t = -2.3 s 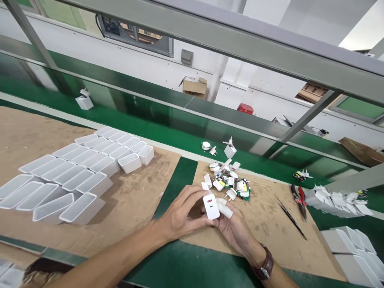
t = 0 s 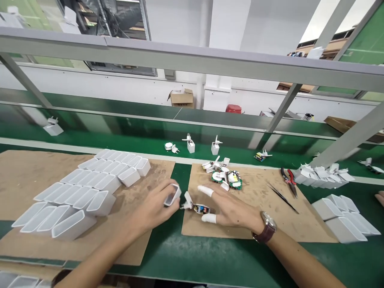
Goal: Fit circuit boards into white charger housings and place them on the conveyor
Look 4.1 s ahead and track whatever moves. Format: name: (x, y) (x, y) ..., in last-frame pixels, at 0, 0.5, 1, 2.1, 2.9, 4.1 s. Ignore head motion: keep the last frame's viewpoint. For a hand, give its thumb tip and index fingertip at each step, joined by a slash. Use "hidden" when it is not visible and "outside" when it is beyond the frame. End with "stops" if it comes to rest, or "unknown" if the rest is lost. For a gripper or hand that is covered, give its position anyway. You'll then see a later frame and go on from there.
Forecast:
white charger housing: (172, 196) (183, 184) (182, 187) (194, 197) (194, 195) (196, 199)
circuit board with plug cap: (200, 209) (192, 217) (207, 208) (211, 187) (211, 187) (202, 193)
left hand: (176, 196)/(175, 201) (188, 179)/(186, 182) (189, 185)/(186, 187) (193, 206)/(203, 185) (196, 199)/(200, 182) (201, 204)/(199, 178)
right hand: (205, 218)/(197, 192) (202, 226)/(188, 218) (211, 209)/(202, 206) (220, 196)/(212, 179) (219, 198)/(216, 179) (212, 204)/(208, 185)

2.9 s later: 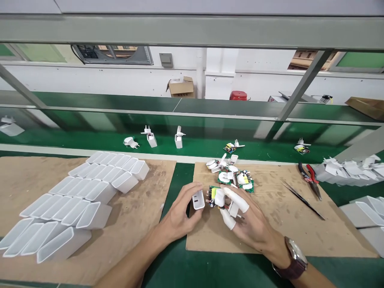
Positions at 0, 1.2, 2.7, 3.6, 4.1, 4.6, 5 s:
white charger housing: (198, 200) (198, 205) (199, 209) (201, 204) (203, 204) (202, 203) (206, 203)
circuit board with plug cap: (218, 197) (207, 204) (202, 205) (202, 202) (203, 201) (202, 201) hidden
left hand: (201, 207)/(204, 188) (206, 212)/(203, 183) (206, 214)/(207, 188) (203, 207)/(193, 176) (203, 206)/(192, 174) (203, 207)/(193, 174) (212, 223)/(197, 180)
right hand: (229, 209)/(225, 190) (220, 215)/(214, 197) (213, 214)/(201, 202) (214, 213)/(206, 199) (212, 213)/(203, 198) (213, 213)/(206, 200) (215, 202)/(210, 195)

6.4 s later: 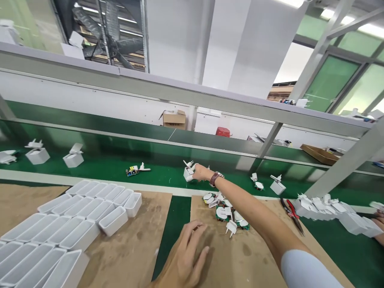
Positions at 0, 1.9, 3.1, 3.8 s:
white charger housing: (189, 173) (137, 176) stops
white charger housing: (65, 271) outside (178, 249) (178, 245)
circuit board with plug cap: hidden (235, 228) (194, 237) (190, 240)
left hand: (201, 246)/(208, 228) outside (189, 259)/(186, 226) (186, 251)/(182, 218)
right hand: (189, 174)/(191, 172) (229, 213)/(234, 221) (205, 244)/(192, 224) (202, 249)/(191, 224)

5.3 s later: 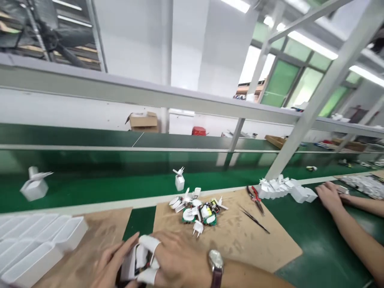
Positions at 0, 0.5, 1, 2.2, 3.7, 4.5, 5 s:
white charger housing: (131, 264) (128, 263) (125, 261) (120, 276) (139, 255) (133, 197) (123, 191)
circuit board with plug cap: (141, 258) (131, 255) (122, 252) (125, 265) hidden hidden hidden

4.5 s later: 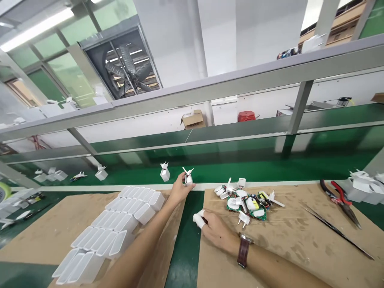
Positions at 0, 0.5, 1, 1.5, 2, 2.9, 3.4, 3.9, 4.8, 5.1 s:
white charger housing: (188, 178) (181, 173) stops
white charger housing: (122, 244) (122, 244) (121, 246) (177, 223) (186, 221) stops
circuit board with plug cap: hidden hidden (222, 195) (222, 182) (209, 226) (200, 219) (185, 222) (185, 223) (185, 221) (187, 220)
left hand: (193, 184)/(187, 172) (180, 195)/(172, 179) (122, 254)/(117, 252) (175, 231)/(175, 233) (188, 229)/(187, 231) (194, 232)/(187, 204) stops
right hand: (197, 218)/(200, 228) (197, 216)/(199, 227) (220, 198)/(221, 196) (221, 184)/(221, 179) (208, 222)/(212, 224) (212, 223)/(197, 210) (200, 227)/(183, 214) (200, 228)/(181, 216) (200, 226)/(181, 213) (201, 226)/(184, 211)

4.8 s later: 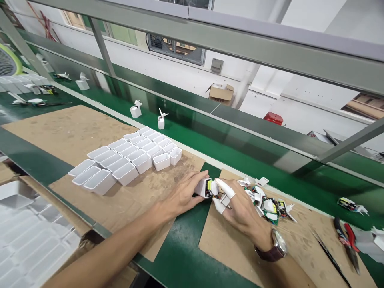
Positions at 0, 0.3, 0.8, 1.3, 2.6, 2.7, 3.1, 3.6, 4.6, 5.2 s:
white charger housing: (202, 188) (203, 188) (207, 194) (199, 189) (205, 192) (205, 192) (207, 189) (206, 191) (213, 157) (220, 143)
circuit board with plug cap: (211, 187) (212, 187) (210, 189) (199, 185) (203, 191) (203, 190) hidden hidden hidden hidden
left hand: (204, 194)/(208, 172) (205, 195)/(208, 171) (205, 199)/(211, 173) (203, 194)/(200, 160) (199, 176)/(200, 162) (199, 175)/(200, 162) (211, 201)/(205, 167) (214, 206)/(211, 179) (210, 161)/(208, 155) (276, 244)/(283, 234)
right hand: (221, 198)/(215, 180) (221, 198)/(216, 179) (219, 194)/(213, 181) (207, 199)/(201, 186) (207, 202)/(204, 186) (208, 202)/(203, 189) (212, 192)/(207, 185) unknown

